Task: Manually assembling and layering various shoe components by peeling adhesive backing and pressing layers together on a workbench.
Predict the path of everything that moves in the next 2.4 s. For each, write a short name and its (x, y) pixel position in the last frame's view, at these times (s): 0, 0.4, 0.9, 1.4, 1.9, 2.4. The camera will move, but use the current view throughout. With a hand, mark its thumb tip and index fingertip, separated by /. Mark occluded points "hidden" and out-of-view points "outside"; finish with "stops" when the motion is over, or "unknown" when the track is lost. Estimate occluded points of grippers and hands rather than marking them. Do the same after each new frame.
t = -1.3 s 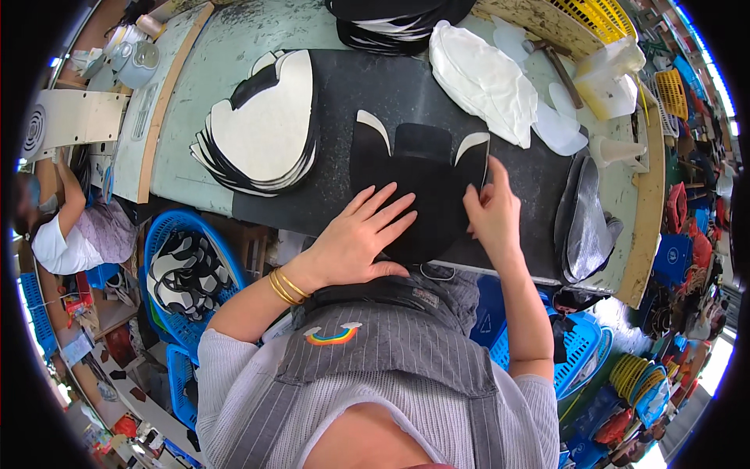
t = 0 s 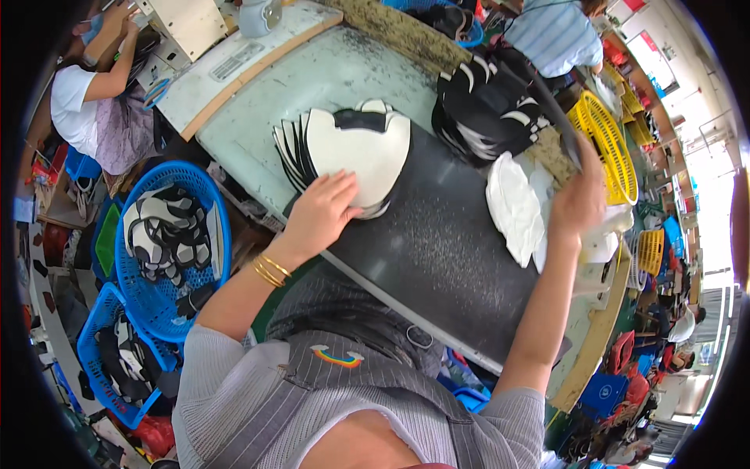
black shoe upper with white trim: (553, 108) (496, 102) stops
left hand: (356, 209)/(353, 187) (419, 144)/(425, 122) (457, 125)/(478, 117) (469, 129)/(481, 122) (468, 131)/(476, 123) (355, 220)/(360, 191)
right hand: (580, 161)/(581, 138) (478, 156)/(487, 148) (475, 142)/(479, 132) (481, 142)/(484, 132) (487, 143)/(486, 124) (456, 212)/(463, 203)

